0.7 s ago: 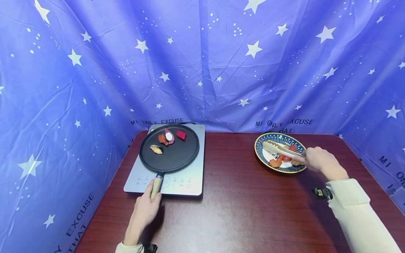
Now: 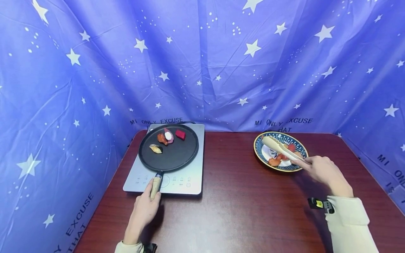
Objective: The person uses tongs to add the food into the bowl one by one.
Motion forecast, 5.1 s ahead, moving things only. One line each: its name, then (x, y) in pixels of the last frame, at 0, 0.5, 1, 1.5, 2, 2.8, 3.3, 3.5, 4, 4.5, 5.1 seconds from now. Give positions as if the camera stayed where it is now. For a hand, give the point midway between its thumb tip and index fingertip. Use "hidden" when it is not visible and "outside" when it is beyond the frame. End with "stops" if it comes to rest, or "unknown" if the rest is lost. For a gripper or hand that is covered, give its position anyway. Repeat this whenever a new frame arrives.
cream-tipped kitchen tongs: (286, 152) (289, 153) (284, 151) (273, 151) (257, 147) (233, 147) (223, 150) (219, 151) (208, 153) (203, 155) (198, 158)
brown glazed chicken wing: (270, 141) (273, 139) (266, 136) (255, 135) (240, 132) (216, 133) (204, 138) (201, 140) (189, 142) (185, 145) (181, 149)
right hand: (306, 167) (308, 171) (303, 170) (292, 169) (279, 166) (254, 166) (241, 166) (238, 167) (227, 167) (223, 169) (217, 172)

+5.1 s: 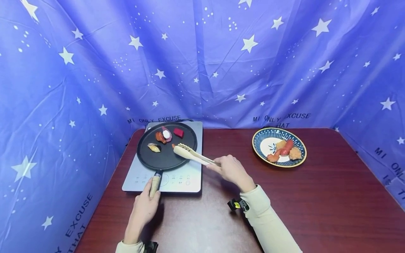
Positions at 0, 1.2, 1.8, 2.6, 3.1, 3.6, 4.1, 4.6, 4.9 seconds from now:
cream-tipped kitchen tongs: (196, 156) (181, 162) (175, 162) (170, 160) (168, 156) (168, 153) (168, 153) (184, 147) (205, 146)
brown glazed chicken wing: (179, 148) (164, 157) (159, 157) (155, 155) (154, 152) stops
right hand: (216, 169) (204, 171) (197, 171) (191, 169) (188, 165) (187, 163) (187, 163) (206, 161) (226, 160)

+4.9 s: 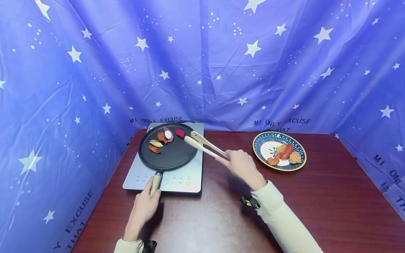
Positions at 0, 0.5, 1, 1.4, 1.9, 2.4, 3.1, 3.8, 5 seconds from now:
cream-tipped kitchen tongs: (207, 147) (237, 147) (268, 151) (295, 158) (311, 163) (313, 164) (308, 164) hidden (303, 162)
right hand: (227, 161) (258, 163) (287, 166) (314, 176) (332, 183) (335, 182) (329, 181) unknown

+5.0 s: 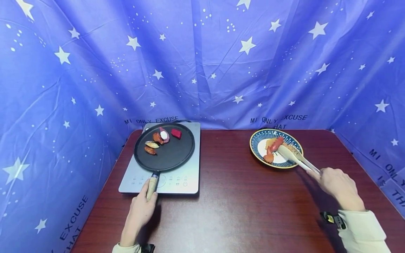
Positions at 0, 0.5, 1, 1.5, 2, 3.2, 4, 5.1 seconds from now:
cream-tipped kitchen tongs: (300, 160) (304, 157) (302, 155) (294, 154) (291, 152) (278, 146) (255, 141) (231, 141)
golden fried chicken piece: (289, 150) (293, 146) (290, 143) (283, 142) (279, 140) (265, 131) (243, 127) (219, 129)
right hand: (322, 177) (326, 177) (324, 176) (314, 175) (312, 174) (298, 165) (272, 160) (249, 159)

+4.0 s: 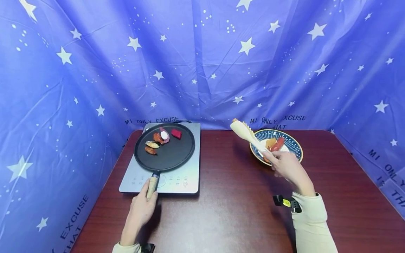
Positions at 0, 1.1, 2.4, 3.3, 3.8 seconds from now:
cream-tipped kitchen tongs: (254, 141) (231, 141) (213, 145) (202, 144) (201, 140)
golden fried chicken piece: (242, 127) (218, 129) (201, 134) (192, 135) (192, 131)
right hand: (272, 159) (248, 159) (230, 162) (222, 159) (219, 154)

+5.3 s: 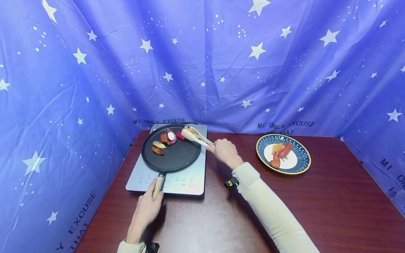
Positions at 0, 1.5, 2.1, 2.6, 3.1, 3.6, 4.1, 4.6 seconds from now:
cream-tipped kitchen tongs: (199, 138) (199, 145) (201, 147) (200, 148) (200, 145) (216, 144) (247, 147) (272, 156)
golden fried chicken piece: (190, 131) (188, 138) (189, 140) (188, 140) stops
right hand: (216, 150) (216, 156) (219, 160) (218, 160) (218, 156) (236, 158) (268, 164) (292, 176)

